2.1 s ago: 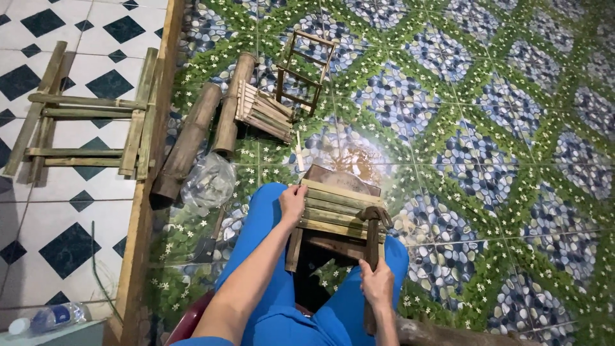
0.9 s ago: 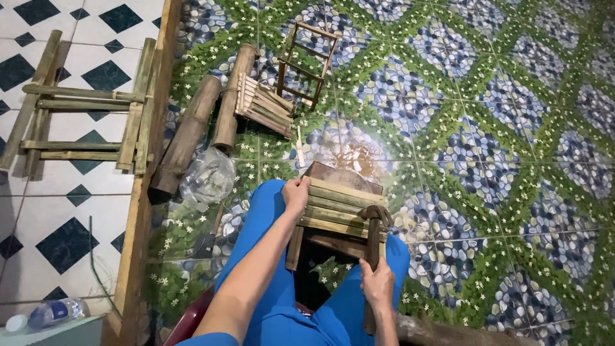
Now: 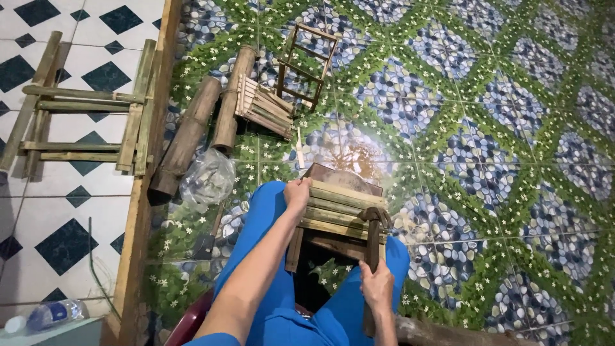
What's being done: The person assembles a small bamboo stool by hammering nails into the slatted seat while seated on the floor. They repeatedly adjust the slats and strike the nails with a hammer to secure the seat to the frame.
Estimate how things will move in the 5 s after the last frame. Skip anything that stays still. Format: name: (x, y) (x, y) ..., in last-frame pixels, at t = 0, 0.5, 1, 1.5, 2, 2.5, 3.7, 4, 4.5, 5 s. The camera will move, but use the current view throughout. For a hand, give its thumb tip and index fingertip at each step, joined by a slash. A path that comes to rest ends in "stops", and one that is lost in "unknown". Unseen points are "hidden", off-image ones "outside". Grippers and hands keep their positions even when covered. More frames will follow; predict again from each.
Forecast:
claw hammer with wooden handle: (372, 252) (372, 253) (347, 237) (327, 233) (330, 241) (327, 243) (324, 252) (327, 251) (325, 253) (333, 235)
left hand: (309, 182)/(297, 190) (312, 184)/(300, 190) (304, 188)/(305, 186) (307, 188)/(306, 187) (305, 202)/(302, 204) (304, 202)/(300, 200) (302, 208)/(308, 206) (305, 209)/(308, 205) (303, 207)/(307, 205) (303, 185)/(303, 186)
right hand: (363, 262)/(367, 262) (362, 261)/(369, 259) (337, 248)/(340, 247) (322, 243)/(327, 246) (324, 255)/(328, 254) (321, 255)/(325, 255) (318, 267)/(322, 265) (321, 270)/(324, 265) (319, 272)/(322, 269) (328, 250)/(330, 248)

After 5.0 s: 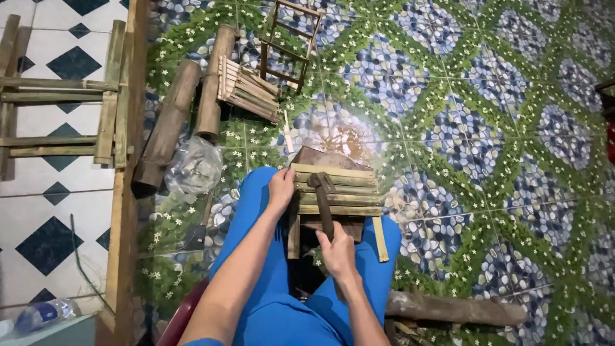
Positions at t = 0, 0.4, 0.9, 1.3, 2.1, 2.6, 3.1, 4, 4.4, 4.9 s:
claw hammer with wooden handle: (326, 217) (318, 207) (320, 198) (317, 195) (395, 236) (389, 243) (386, 251) (397, 245) (390, 233) (379, 223)
left hand: (293, 168)/(293, 170) (293, 170)/(294, 171) (292, 166)/(295, 170) (293, 169)/(296, 172) (295, 166)/(292, 181) (299, 167)/(295, 179) (299, 170)/(290, 180) (351, 179)/(347, 157) (362, 195)/(357, 172) (362, 195)/(357, 170)
right hand: (321, 232)/(324, 230) (312, 218)/(317, 220) (313, 214)/(319, 212) (310, 209)/(317, 208) (384, 238)/(391, 237) (378, 248)/(378, 246) (375, 258)/(375, 257) (384, 251)/(386, 246) (383, 237)/(382, 243) (374, 231)/(377, 227)

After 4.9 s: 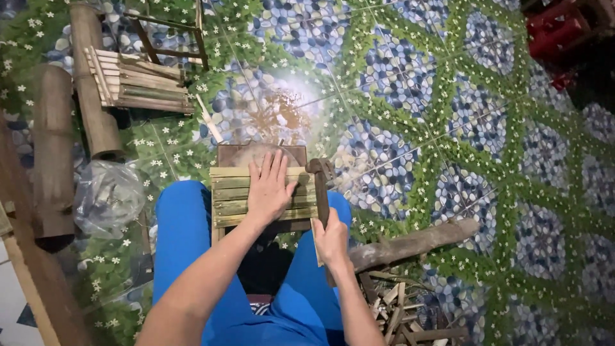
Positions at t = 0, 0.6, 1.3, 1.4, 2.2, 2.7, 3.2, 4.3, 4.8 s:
claw hammer with wooden handle: (323, 209) (327, 215) (327, 213) (326, 216) (329, 230) (330, 236) (333, 245) (326, 258) (301, 243)
left hand: (298, 183)/(286, 157) (299, 182)/(285, 158) (298, 182)/(285, 156) (298, 181)/(284, 156) (283, 192)/(264, 164) (283, 191)/(264, 164) (281, 191)/(265, 161) (212, 198)/(200, 188) (225, 210)/(223, 211)
right hand: (319, 219)/(322, 212) (319, 225)/(323, 221) (319, 224)/(323, 218) (318, 228)/(323, 222) (322, 239)/(326, 233) (325, 248)/(327, 244) (326, 258)/(330, 251) (315, 266)/(316, 265) (292, 254)/(299, 264)

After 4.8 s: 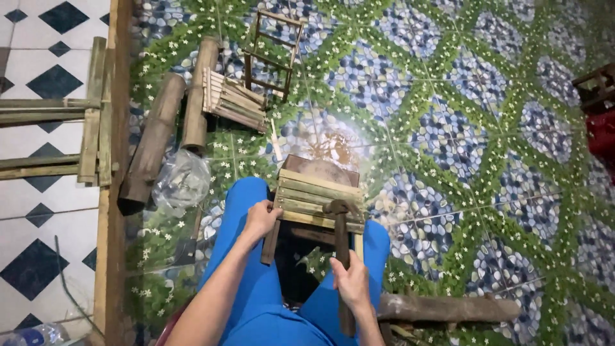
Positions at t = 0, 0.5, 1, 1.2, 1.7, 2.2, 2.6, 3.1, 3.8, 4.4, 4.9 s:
claw hammer with wooden handle: (342, 250) (332, 241) (311, 237) (304, 245) (302, 244) (304, 234) (303, 235) (303, 228) (314, 220) (306, 199) (329, 226)
left hand: (280, 208)/(276, 210) (280, 208)/(278, 201) (284, 205)/(283, 200) (278, 207)/(280, 199) (278, 209)/(281, 197) (282, 213)/(279, 194) (281, 213)/(280, 196) (283, 214)/(282, 195) (273, 192)/(267, 183) (281, 181)/(280, 175) (287, 174)/(287, 175)
right hand: (332, 258)/(337, 268) (324, 252)/(328, 250) (304, 251)/(309, 241) (299, 256)/(303, 245) (297, 255)/(303, 244) (300, 246)/(303, 234) (299, 245)/(303, 239) (298, 238)/(304, 232) (306, 231)/(312, 224) (302, 209)/(308, 202) (320, 232)/(322, 237)

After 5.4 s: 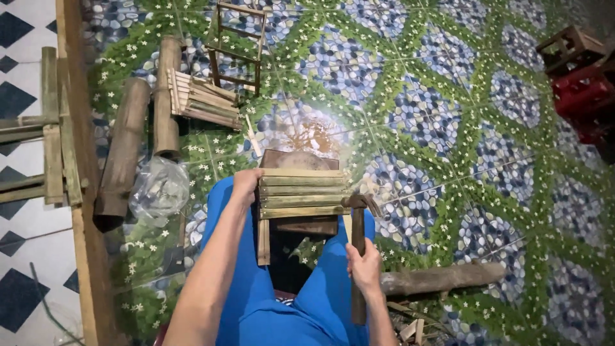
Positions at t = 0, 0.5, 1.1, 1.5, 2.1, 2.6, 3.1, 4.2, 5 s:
claw hammer with wooden handle: (358, 242) (370, 246) (369, 254) stops
left hand: (263, 174)/(262, 176) (264, 170)/(259, 183) (266, 174)/(266, 180) (269, 172)/(268, 177) (274, 174)/(265, 179) (275, 173)/(256, 183) (276, 172)/(252, 181) (270, 170)/(256, 184) (277, 174)/(256, 165)
right hand: (348, 244)/(350, 246) (359, 246)/(360, 243) stops

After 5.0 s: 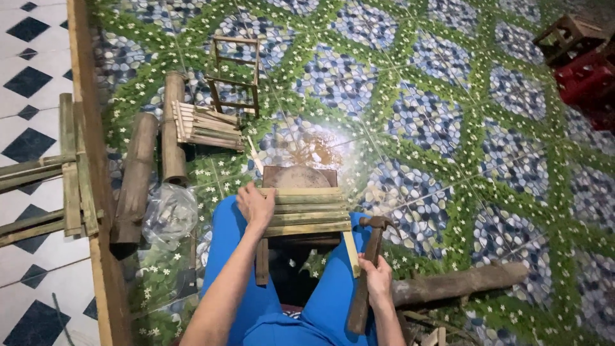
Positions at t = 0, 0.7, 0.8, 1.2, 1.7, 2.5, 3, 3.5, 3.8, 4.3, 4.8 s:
claw hammer with wooden handle: (369, 259) (352, 219) (348, 220) (352, 219) (352, 230) (352, 226) (351, 240) (353, 247) (354, 248) (358, 258) (352, 258)
left hand: (273, 189)/(253, 183) (322, 207)/(311, 184) stops
right hand: (360, 259)/(361, 254) (345, 223)/(349, 216) (342, 226)/(347, 217) (345, 225)/(350, 216) (346, 237)/(349, 228) (344, 233)/(350, 221) (343, 248)/(350, 236) (348, 254)/(351, 245) (347, 256)/(352, 246) (353, 263)/(355, 254) (348, 271)/(353, 258)

